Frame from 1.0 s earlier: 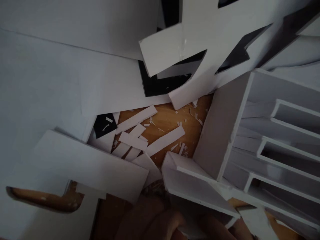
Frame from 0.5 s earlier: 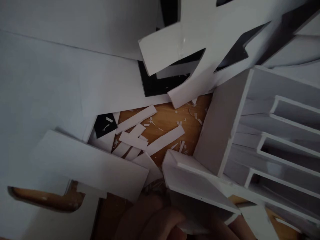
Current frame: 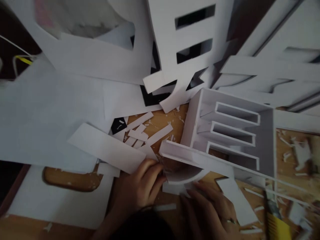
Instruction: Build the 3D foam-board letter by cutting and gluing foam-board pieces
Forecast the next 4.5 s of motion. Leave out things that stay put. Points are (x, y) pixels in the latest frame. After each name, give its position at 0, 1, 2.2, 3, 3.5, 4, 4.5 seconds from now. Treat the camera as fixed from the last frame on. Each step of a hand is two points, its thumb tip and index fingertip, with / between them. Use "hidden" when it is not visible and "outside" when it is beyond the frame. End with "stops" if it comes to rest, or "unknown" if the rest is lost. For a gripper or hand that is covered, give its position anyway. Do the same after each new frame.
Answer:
white 3D foam-board letter: (225, 143) (228, 154) hidden (223, 140) (227, 151) (234, 157) (227, 153)
left hand: (158, 174)/(164, 168) (167, 188)/(169, 185) unknown
right hand: (190, 204)/(188, 193) (196, 201)/(193, 182) unknown

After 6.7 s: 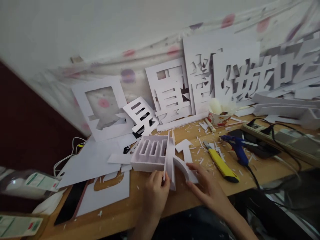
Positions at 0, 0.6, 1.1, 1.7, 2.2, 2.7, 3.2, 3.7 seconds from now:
left hand: (164, 174)/(167, 183) (178, 152)/(180, 155) (177, 155)/(179, 160) (177, 156)/(178, 160) (177, 157)/(177, 161) (181, 157)/(178, 161) (183, 160)/(178, 162) (183, 160)/(178, 162)
right hand: (189, 179)/(187, 165) (182, 169)/(178, 165) (182, 167)/(176, 163) (181, 166)/(177, 163) (180, 165)/(177, 165) (185, 174)/(184, 169) (183, 172)/(183, 166) (184, 171)/(185, 172)

